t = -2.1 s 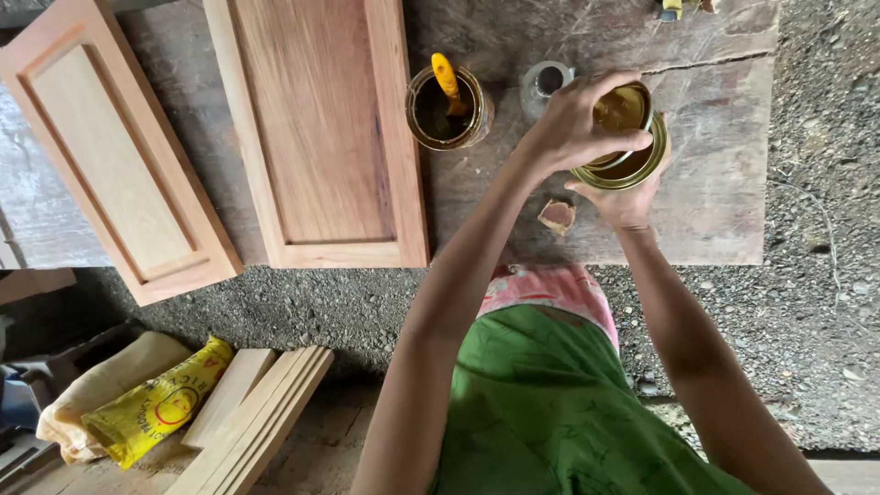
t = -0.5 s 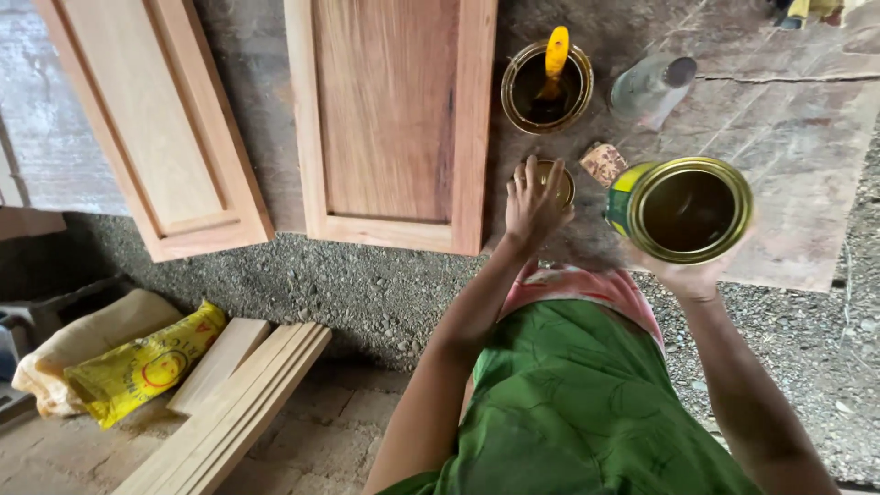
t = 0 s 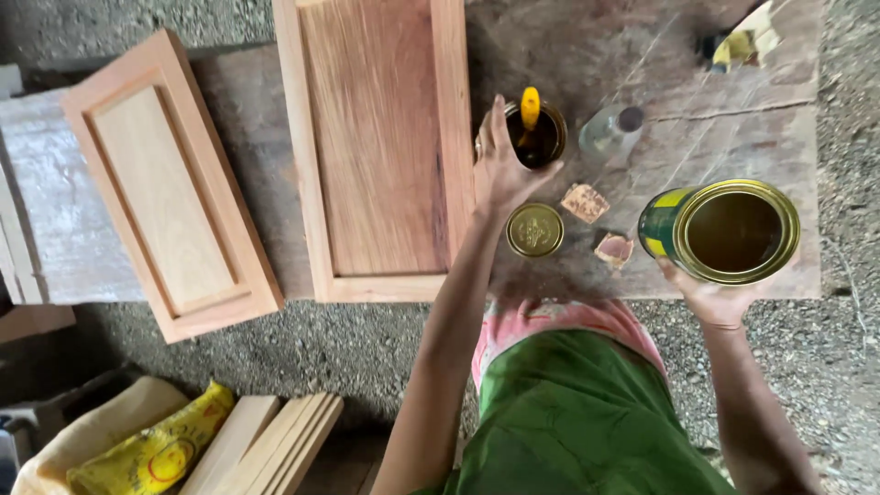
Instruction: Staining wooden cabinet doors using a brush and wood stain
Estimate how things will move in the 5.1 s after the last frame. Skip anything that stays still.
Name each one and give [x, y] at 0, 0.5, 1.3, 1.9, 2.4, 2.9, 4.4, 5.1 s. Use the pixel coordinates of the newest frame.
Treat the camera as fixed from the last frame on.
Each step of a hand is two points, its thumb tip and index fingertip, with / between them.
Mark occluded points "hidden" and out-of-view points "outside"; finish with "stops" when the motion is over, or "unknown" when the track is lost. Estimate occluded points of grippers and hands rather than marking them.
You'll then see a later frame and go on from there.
green and yellow Boysen can: [720, 231] [840, 89] outside outside outside outside outside outside
open orange can of stain: [531, 135] [582, 39] [568, 31] stops
yellow-handled brush: [529, 111] [529, 111] [560, 29] [545, 25] [542, 19] [539, 21] [549, 21] [564, 25]
left hand: [565, 162]/[499, 100] [606, 72]/outside [558, 35]/[556, 28] [549, 28]/[539, 41] [547, 21]/[539, 30] [545, 20]/[539, 33] [551, 25]/[549, 33] [563, 22]/[560, 23]
right hand: [714, 265]/[732, 208] outside/[863, 52] [659, 27]/outside [639, 45]/outside [629, 44]/outside [619, 42]/outside [615, 15]/outside [613, 22]/outside

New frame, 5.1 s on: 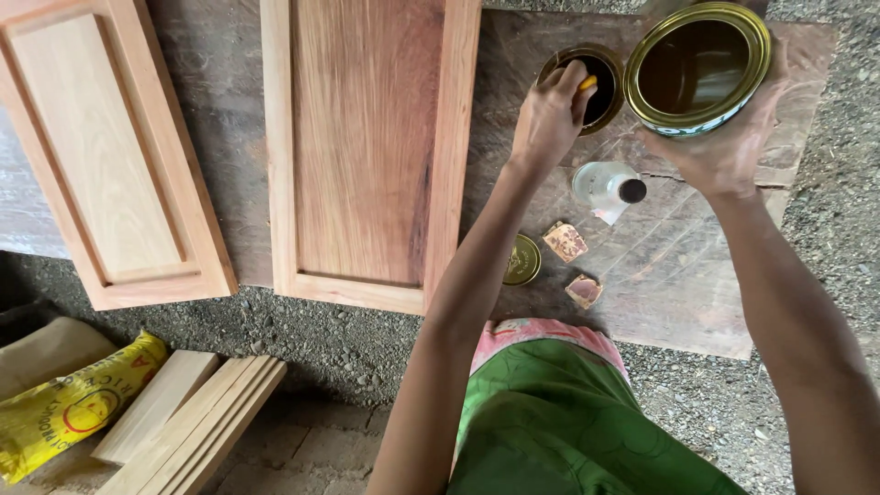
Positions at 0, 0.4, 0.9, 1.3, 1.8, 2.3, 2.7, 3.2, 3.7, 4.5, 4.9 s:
green and yellow Boysen can: [697, 70] [679, 78] [667, 77] [667, 73] [662, 72] [675, 73] [693, 117] [695, 145] [701, 146] [714, 128] [711, 129]
gold can lid: [521, 258] [521, 258] [521, 258] [521, 258] [521, 258] [521, 258] [521, 258] [521, 258] [515, 261] [747, 128] [734, 128]
yellow-handled brush: [587, 84] [569, 88] [567, 81] [566, 99] [564, 99] [555, 92] [560, 96] [555, 64] stops
left hand: [587, 81]/[584, 82] [554, 93]/[565, 83] [556, 81]/[565, 79] [549, 99]/[557, 98] [555, 102]/[557, 99] [560, 94]/[549, 94] [574, 97]/[561, 96] [520, 166]/[504, 144] [527, 287]/[527, 237] [757, 173]/[754, 106] [716, 181]/[735, 143]
right hand: [642, 111]/[771, 37] [631, 123]/[744, 45] [623, 118]/[728, 39] [623, 115]/[728, 36] [624, 111]/[720, 33] [635, 116]/[742, 41] [642, 151]/[748, 93] [641, 171]/[754, 152] [652, 171]/[761, 164] [795, 133]/[784, 128] [789, 124]/[800, 110]

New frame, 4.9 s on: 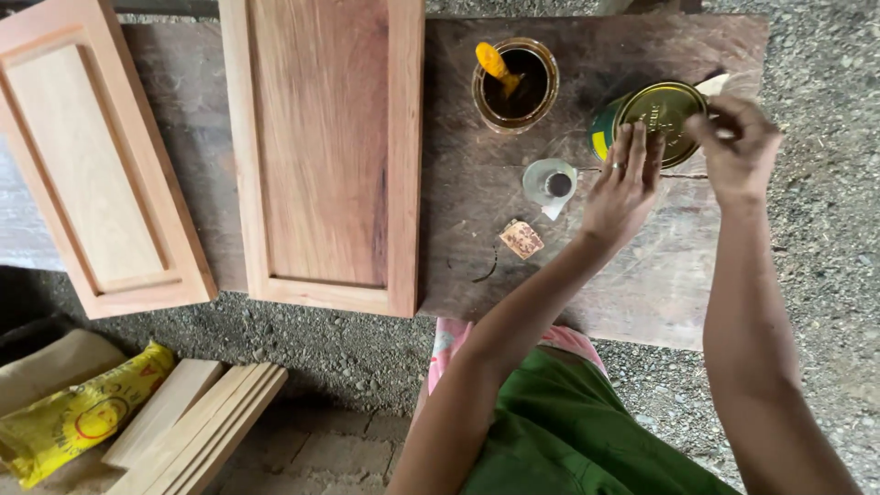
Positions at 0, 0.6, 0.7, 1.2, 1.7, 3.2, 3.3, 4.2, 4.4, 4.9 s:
green and yellow Boysen can: [650, 125] [633, 133] [637, 134] [632, 131] [648, 128] stops
red-patterned sandpaper scrap: [521, 239] [521, 239] [521, 239] [521, 239] [521, 239] [516, 251] [532, 262] [571, 253] [599, 205] [595, 192]
yellowish-beige paper scrap: [712, 87] [712, 87] [712, 87] [712, 87] [712, 87] [584, 237] [571, 250] [577, 267] [610, 211] [611, 207]
dark sandpaper scrap: hidden hidden hidden hidden hidden hidden hidden [706, 119] [685, 183] hidden
left hand: [650, 176]/[660, 138] [636, 159]/[637, 164] [636, 160]/[635, 168] [619, 167]/[613, 155] [623, 159]/[602, 150] [507, 256]/[498, 247] [522, 263]/[518, 257] [567, 250]/[561, 246] [590, 210]/[586, 211] [588, 203]/[584, 207]
right hand: [708, 117]/[717, 103] [719, 39]/[703, 70] [751, 26]/[714, 73] [692, 85]/[682, 117] [828, 72]/[783, 85] [590, 248]/[596, 247] [574, 256]/[580, 253] [702, 127]/[697, 112] [710, 162]/[703, 156] [608, 187]/[651, 68]

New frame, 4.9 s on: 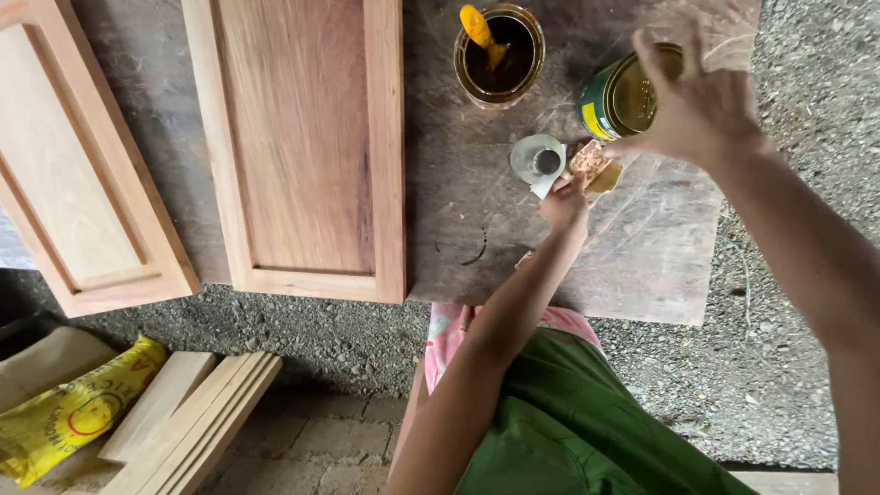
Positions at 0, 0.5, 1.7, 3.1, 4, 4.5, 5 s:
green and yellow Boysen can: [630, 94] [692, 52] [630, 111] stops
gold can lid: [642, 91] [723, 41] [649, 117] stops
clear lacquer thinner bottle: [538, 159] [538, 159] [538, 159] [544, 246] [493, 270] [497, 248] [496, 210]
small dark bottle cap: [547, 162] [547, 162] [547, 162] [603, 221] hidden hidden hidden
red-patterned sandpaper scrap: [588, 162] [608, 133] hidden hidden hidden hidden hidden
yellowish-beige paper scrap: [605, 177] [628, 148] hidden hidden [579, 176] stops
left hand: [582, 173]/[578, 178] [602, 147]/[601, 157] [507, 252]/[521, 258] [399, 280]/[406, 288] [487, 292]/[452, 291] [476, 252]/[451, 274] [479, 188]/[457, 219]
right hand: [605, 154]/[650, 21] [659, 110]/outside [566, 193]/[572, 182] [510, 281]/[542, 208] [469, 293]/[479, 249] [473, 278]/[499, 228] [470, 235]/[503, 190]

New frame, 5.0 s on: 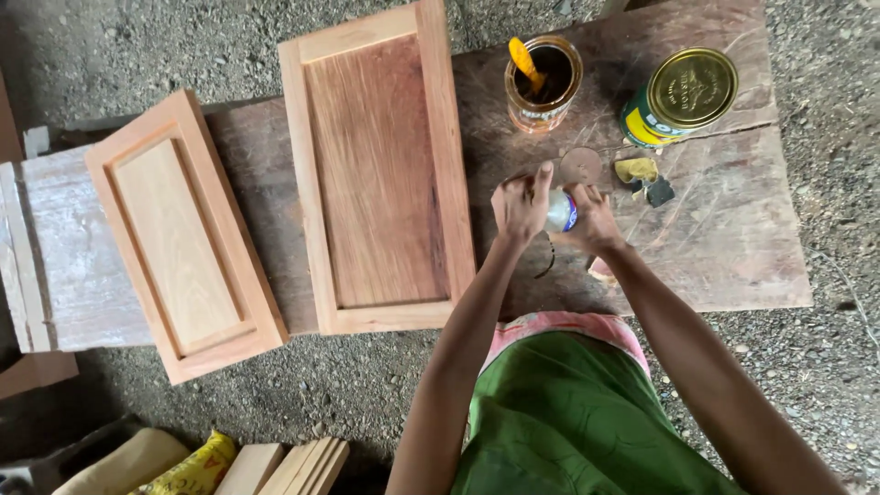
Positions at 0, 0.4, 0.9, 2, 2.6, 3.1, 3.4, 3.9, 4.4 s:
clear lacquer thinner bottle: [562, 210] [554, 206] [592, 173] [635, 60] [633, 58] [629, 57] [625, 58] [628, 56] [631, 53]
small dark bottle cap: hidden hidden [495, 198] [533, 253] [529, 252] [522, 250] [519, 249] [529, 253] [538, 243]
left hand: [551, 165]/[533, 205] [537, 157]/[527, 199] [481, 149]/[492, 182] [528, 220]/[539, 234] [525, 215]/[535, 233] [518, 213]/[531, 224] [515, 230]/[515, 231] [532, 235]/[537, 232] [531, 225]/[543, 224]
right hand: [541, 238]/[565, 191] [536, 232]/[561, 188] [570, 206]/[583, 161] [641, 92]/[666, 9] [655, 77]/[674, 8] [649, 80]/[666, 8] [613, 86]/[650, 13] unknown

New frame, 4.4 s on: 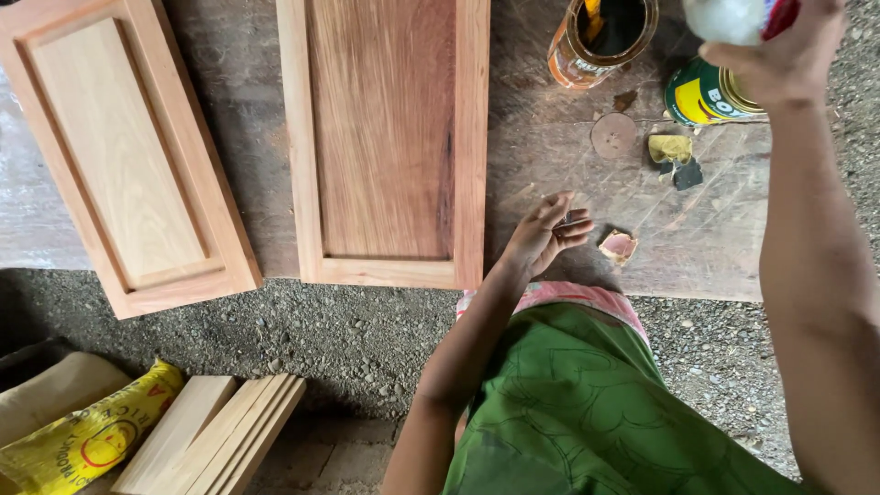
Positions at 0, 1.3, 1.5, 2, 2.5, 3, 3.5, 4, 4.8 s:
yellow-handled brush: [593, 12] [593, 12] [593, 12] [593, 12] [593, 12] [593, 12] [593, 12] [593, 12] outside
clear lacquer thinner bottle: [737, 18] [716, 19] [730, 17] [673, 73] [665, 77] [674, 61] [667, 62] [662, 67] [655, 87]
small dark bottle cap: [565, 217] [571, 203] [573, 198] [587, 166] hidden hidden hidden hidden hidden
left hand: [565, 199]/[574, 198] [561, 195]/[569, 189] [563, 191]/[571, 183] [585, 163]/[586, 159] [665, 83]/[662, 55] [678, 86]/[703, 51] [684, 82]/[705, 52] [678, 89]/[694, 75] [625, 115]/[628, 81]
right hand: [704, 32]/outside [683, 44]/outside [687, 25]/outside [643, 82]/[710, 53] [630, 83]/[692, 69] [636, 144]/[647, 131] [670, 158]/[678, 153] [726, 26]/[703, 28] outside

